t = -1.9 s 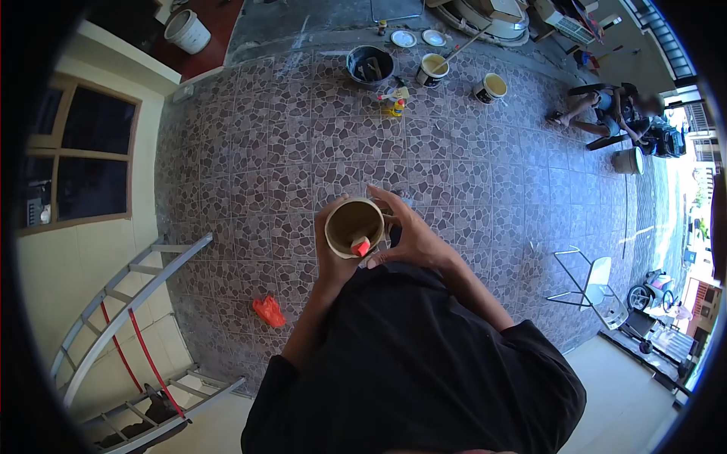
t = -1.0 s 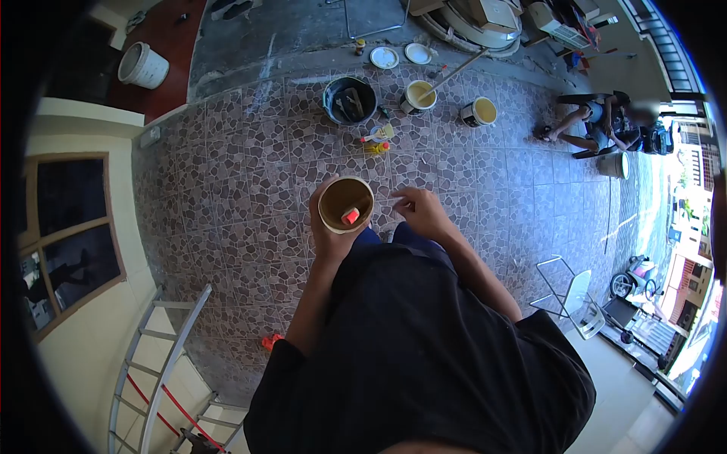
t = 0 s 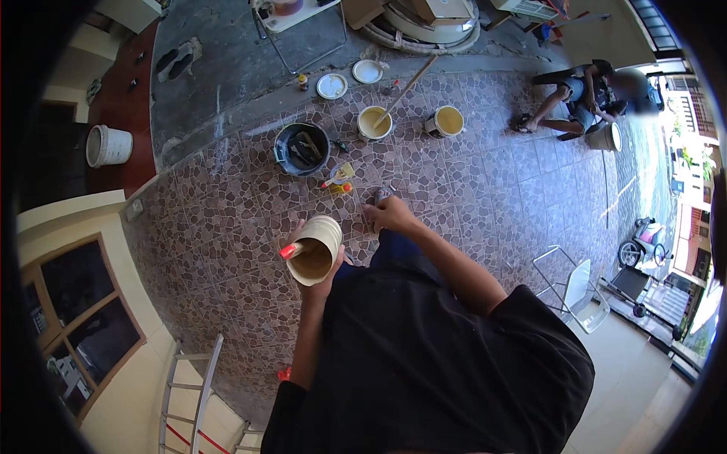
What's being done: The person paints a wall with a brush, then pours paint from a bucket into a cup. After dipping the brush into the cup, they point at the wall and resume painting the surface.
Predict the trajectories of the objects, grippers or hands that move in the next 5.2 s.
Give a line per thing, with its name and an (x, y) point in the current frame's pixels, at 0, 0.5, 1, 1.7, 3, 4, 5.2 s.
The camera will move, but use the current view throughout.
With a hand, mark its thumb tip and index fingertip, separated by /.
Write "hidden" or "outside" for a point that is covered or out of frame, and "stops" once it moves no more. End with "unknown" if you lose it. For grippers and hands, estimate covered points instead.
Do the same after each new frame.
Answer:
small cream paint cup: (315, 250) (351, 253) (390, 274) (407, 258) (374, 180) (373, 172) (374, 171)
paintbrush with red-tipped handle: (298, 249) (334, 260) (374, 277) (399, 260) (369, 177) (369, 168) (370, 166)
smaller bucket of yellow paint: (445, 121) (445, 121) (445, 121) (445, 121) (443, 123) (426, 151) (412, 170)
left hand: (342, 248)/(299, 227) (377, 245)/(333, 236) (410, 267)/(375, 262) (421, 255)/(394, 250) (381, 184)/(370, 175) stops
right hand: (368, 209)/(374, 215) (415, 192)/(419, 197) (437, 198)/(434, 216) (451, 212)/(443, 219) (452, 132)/(450, 130) (437, 162)/(437, 159) (423, 170)/(423, 172)

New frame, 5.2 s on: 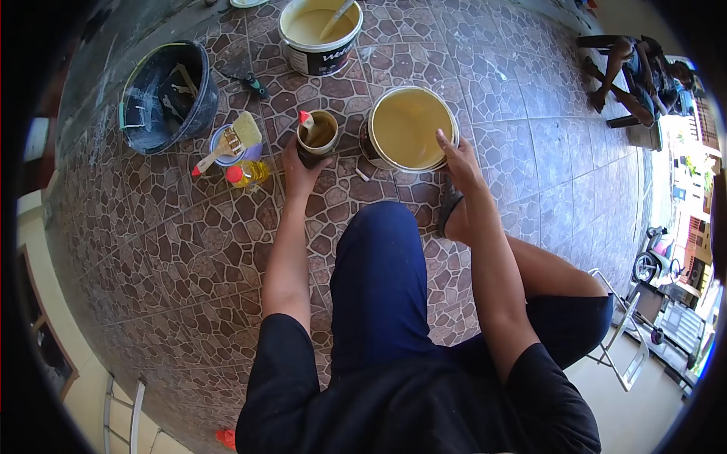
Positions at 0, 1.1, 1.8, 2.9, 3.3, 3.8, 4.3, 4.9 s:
small cream paint cup: (317, 134) (324, 131) (377, 98) (379, 101) (371, 102) (387, 101) (391, 99) (386, 95)
paintbrush with red-tipped handle: (308, 123) (314, 119) (363, 73) (366, 79) (355, 80) (394, 81) (393, 81) (365, 76)
smaller bucket of yellow paint: (410, 131) (420, 115) (464, 55) (451, 47) (446, 44) (454, 45) (451, 46) (463, 41)
left hand: (329, 158)/(301, 133) (341, 141)/(307, 118) (396, 121)/(352, 77) (408, 115)/(355, 79) (403, 115)/(350, 83) (404, 114)/(358, 81) (414, 111)/(365, 79) (417, 107)/(349, 73)
right hand: (439, 132)/(436, 138) (454, 109)/(454, 107) (524, 38)/(519, 27) (528, 27)/(519, 13) (527, 26)/(522, 18) (523, 11)/(515, 2) (514, 9)/(517, 3) (543, 16)/(539, 8)

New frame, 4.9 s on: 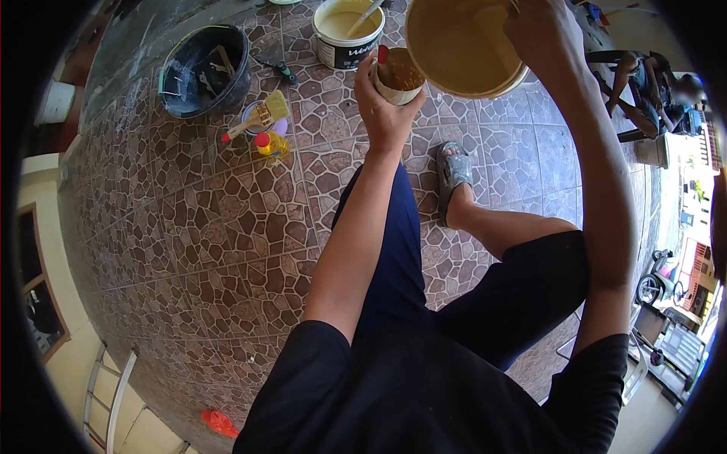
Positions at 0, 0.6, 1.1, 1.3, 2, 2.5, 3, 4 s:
right hand: (513, 10)/(511, 5) (506, 7)/outside (500, 3)/outside (494, 2)/outside (494, 10)/outside (491, 10)/outside (489, 12)/outside (488, 18)/(485, 2)

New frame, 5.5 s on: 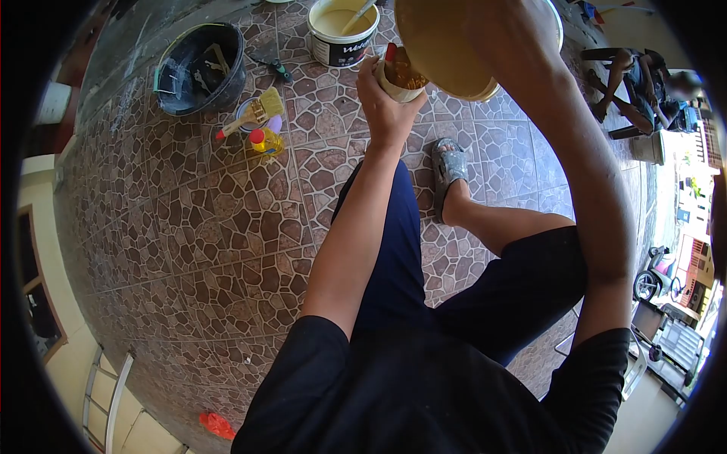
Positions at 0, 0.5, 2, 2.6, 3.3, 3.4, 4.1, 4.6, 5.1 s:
small cream paint cup: (402, 75) (405, 76) (382, 75) (347, 73) (328, 76) (329, 76) (371, 78) (380, 88) (375, 87)
paintbrush with red-tipped handle: (390, 59) (392, 59) (367, 61) (328, 69) (308, 72) (310, 71) (356, 67) (368, 72) (361, 69)
smaller bucket of yellow paint: (465, 41) (474, 43) (476, 32) (427, 43) (404, 68) (410, 71) stops
left hand: (423, 85)/(378, 58) (424, 85)/(382, 57) (411, 88)/(358, 56) (379, 80)/(314, 66) (363, 78)/(297, 72) (363, 79)/(299, 72) (403, 94)/(341, 60) (404, 105)/(357, 63) (406, 106)/(353, 65)
right hand: (468, 20)/(466, 11) (465, 25)/(467, 21) (509, 27)/(509, 20) (458, 46)/(459, 47) (417, 89)/(432, 97) (435, 94)/(431, 107) (508, 151)/(442, 80) (410, 64)/(420, 59) (411, 83)/(406, 74)

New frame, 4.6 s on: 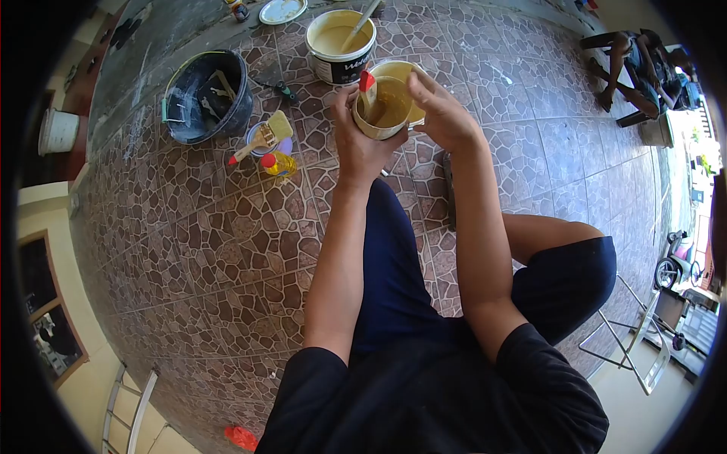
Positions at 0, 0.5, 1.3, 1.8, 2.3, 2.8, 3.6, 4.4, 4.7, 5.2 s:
small cream paint cup: (382, 108) (376, 107) (372, 105) (386, 110) (384, 108) (376, 106) (362, 103) (367, 109) (361, 107) (352, 107)
paintbrush with red-tipped handle: (368, 93) (360, 91) (355, 90) (371, 94) (368, 95) (360, 94) (344, 92) (351, 98) (344, 95) (332, 94)
left hand: (407, 122)/(355, 85) (409, 122)/(351, 88) (405, 122)/(342, 87) (413, 127)/(358, 85) (409, 123)/(350, 88) (404, 121)/(342, 88) (395, 119)/(328, 90) (400, 123)/(329, 91) (398, 120)/(325, 91) (390, 121)/(317, 90)
right hand: (407, 82)/(419, 71) (410, 101)/(407, 89) (396, 119)/(427, 32) (404, 123)/(437, 36) (408, 103)/(414, 82) (413, 107)/(400, 92) (386, 98)/(457, 70) (386, 106)/(360, 106) (400, 113)/(376, 121) (415, 95)/(382, 103)

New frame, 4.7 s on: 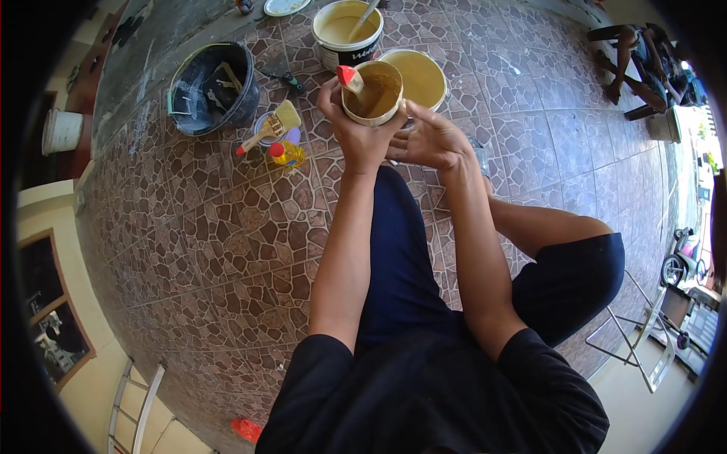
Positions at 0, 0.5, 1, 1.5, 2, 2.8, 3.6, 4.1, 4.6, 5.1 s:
small cream paint cup: (371, 93) (362, 93) (361, 92) (348, 74) (321, 79) (308, 93) (183, 323) hidden hidden hidden
paintbrush with red-tipped handle: (353, 82) (341, 80) (340, 70) (328, 50) (298, 63) (299, 102) (166, 338) hidden hidden hidden
left hand: (409, 107)/(335, 77) (401, 107)/(326, 77) (375, 125)/(300, 91) (312, 191)/(274, 198) (324, 204)/(279, 191) (326, 208)/(282, 192) (285, 443)/(116, 330) unknown
right hand: (411, 100)/(386, 108) (425, 81)/(391, 91) (392, 83)/(347, 83) (357, 68)/(317, 82) (329, 68)/(293, 87) (288, 59)/(266, 97) (107, 158)/(146, 281) unknown

